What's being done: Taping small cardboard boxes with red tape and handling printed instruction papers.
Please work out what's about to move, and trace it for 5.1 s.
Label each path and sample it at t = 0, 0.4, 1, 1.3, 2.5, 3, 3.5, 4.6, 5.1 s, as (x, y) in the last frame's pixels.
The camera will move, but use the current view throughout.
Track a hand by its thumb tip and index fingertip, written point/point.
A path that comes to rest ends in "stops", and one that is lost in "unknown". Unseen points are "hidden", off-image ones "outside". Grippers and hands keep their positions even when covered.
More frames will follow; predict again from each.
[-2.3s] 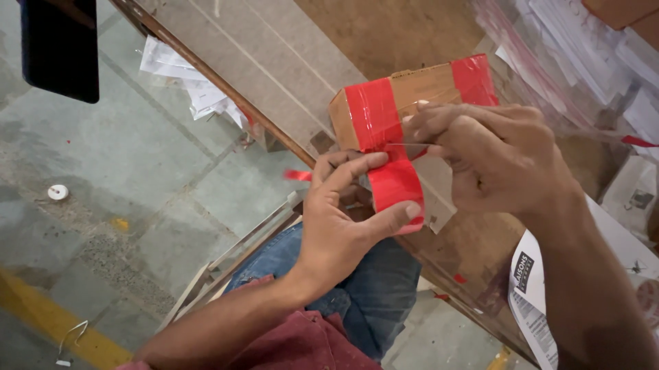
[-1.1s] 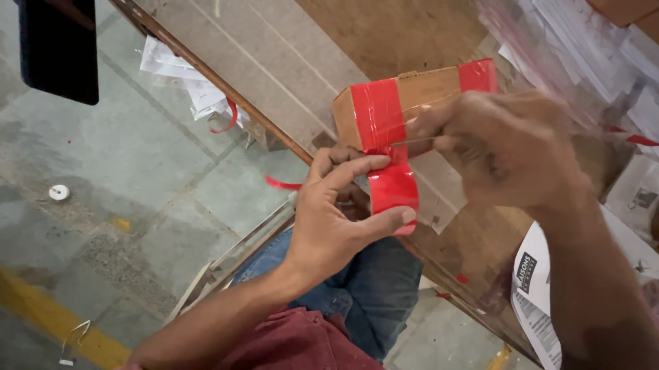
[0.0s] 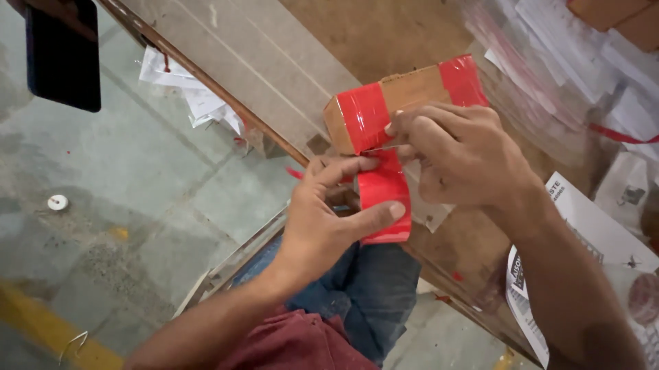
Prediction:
small cardboard box with red tape and ribbon: (407, 103) (407, 100) (419, 103) (419, 103) (494, 73) (535, 23) hidden hidden hidden
red tape roll: (381, 203) (375, 241) (365, 264) (365, 273) (357, 274) (333, 250) (386, 235) (458, 318) (450, 306)
thin metal cutter blade: (385, 149) (409, 135) (478, 191) (479, 175) stops
left hand: (395, 209)/(377, 165) (389, 243)/(384, 205) (381, 270)/(380, 230) (380, 280)/(380, 239) (371, 283)/(370, 246) (349, 254)/(349, 220) (397, 264)/(398, 212) (456, 331)/(452, 277) (449, 324)/(441, 277)
right hand: (430, 148)/(421, 143) (436, 126)/(429, 124) (492, 195)/(500, 185) (470, 134)/(514, 56) (479, 108)/(530, 71) outside (544, 56)/(553, 40) (489, 308)/(496, 303) (481, 281)/(490, 280)

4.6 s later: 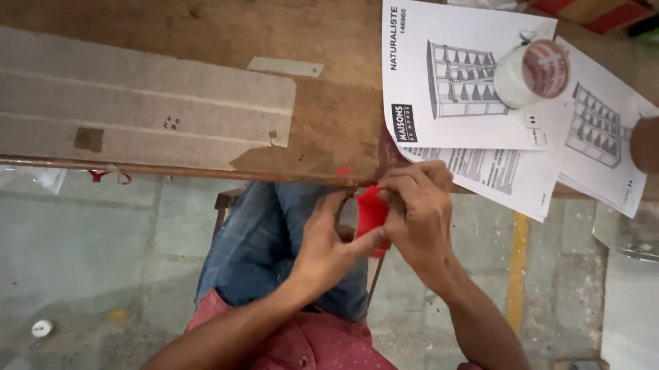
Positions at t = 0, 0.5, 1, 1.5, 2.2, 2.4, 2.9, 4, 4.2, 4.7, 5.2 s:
printed instruction sheets: (468, 87) (468, 87) (468, 87) (468, 87) (438, 84) (423, 88) (408, 86) (280, 46) (267, 20) (240, 48) (290, 51)
clear tape roll: (531, 73) (531, 73) (531, 73) (531, 73) (531, 73) (531, 73) (544, 78) (580, 119) stops
left hand: (378, 233)/(351, 187) (374, 230)/(349, 192) (380, 228)/(350, 180) (334, 251)/(311, 204) (388, 154)/(357, 108) (371, 117)/(354, 95) (341, 120)/(336, 96) (174, 106)/(153, 100) (104, 96)/(87, 82) (121, 81)/(92, 46) (140, 108)/(99, 41)
right hand: (387, 193)/(382, 185) (369, 173)/(370, 168) (403, 174)/(411, 167) (446, 177)/(463, 169) (399, 140)/(396, 128) (414, 136)/(435, 113) (501, 103)/(529, 96) (382, 69)/outside (407, 55)/outside (356, 58)/(372, 19) (420, 52)/outside

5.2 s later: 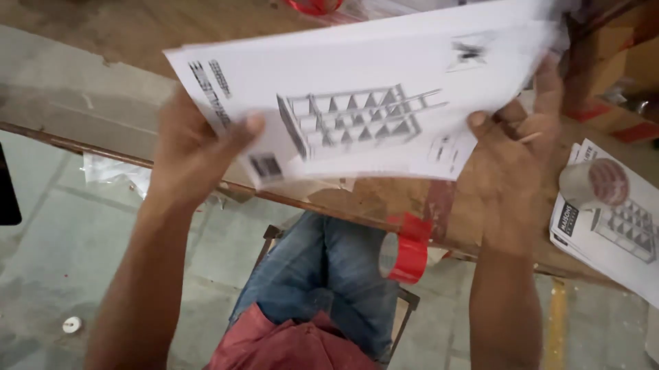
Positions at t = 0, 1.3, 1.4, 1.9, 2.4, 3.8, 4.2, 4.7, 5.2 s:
thin metal cutter blade: hidden (382, 142) (426, 151) (502, 192) stops
printed instruction sheets: (360, 108) (187, 72) (218, 87) (321, 96) (288, 109) (287, 143) (298, 153) (280, 246) (220, 300)
left hand: (263, 130)/(248, 85) (155, 113)/(137, 111) (132, 113)/(114, 113) (215, 83)/(222, 84) (230, 117)/(265, 108) (238, 134)/(222, 104) (218, 137)/(206, 107) (196, 234)/(149, 206) outside
right hand: (466, 117)/(522, 60) (392, 189)/(393, 142) (424, 201)/(435, 153) (403, 87)/(409, 60) (270, 155)/(242, 97) (276, 143)/(255, 96) (307, 129)/(318, 81) (285, 213)/(290, 206) (225, 343)/(208, 332)

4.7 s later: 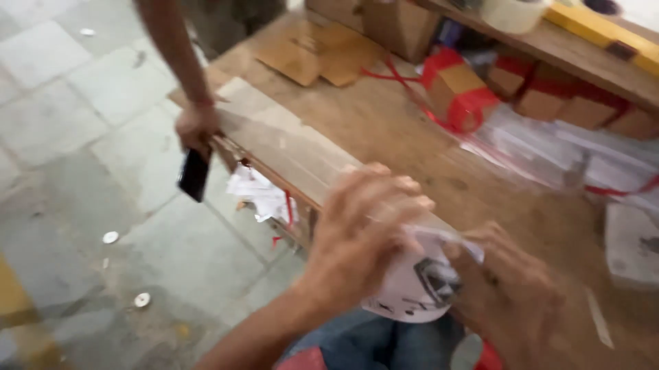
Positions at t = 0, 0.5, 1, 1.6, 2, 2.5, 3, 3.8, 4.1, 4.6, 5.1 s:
printed instruction sheets: (420, 275) (373, 301) outside (312, 331) (396, 341) (403, 321) (414, 338) (379, 338) (381, 359) (392, 355) (388, 345)
left hand: (407, 234)/(421, 204) (353, 311)/(343, 319) (205, 358)/outside outside (321, 319)/(336, 312) (337, 317)/(356, 298) (320, 306)/(349, 319) (349, 344)/(386, 312) (350, 357)/(389, 311) (360, 363)/(383, 325) (360, 353)/(376, 317)
right hand: (450, 250)/(450, 248) (376, 323)/(380, 306) outside outside (435, 350)/(449, 333) (433, 328)/(436, 297) (485, 301)/(469, 283) (384, 327)/(402, 294) (379, 330)/(402, 316) (379, 329)/(402, 318) (406, 325)/(412, 316)

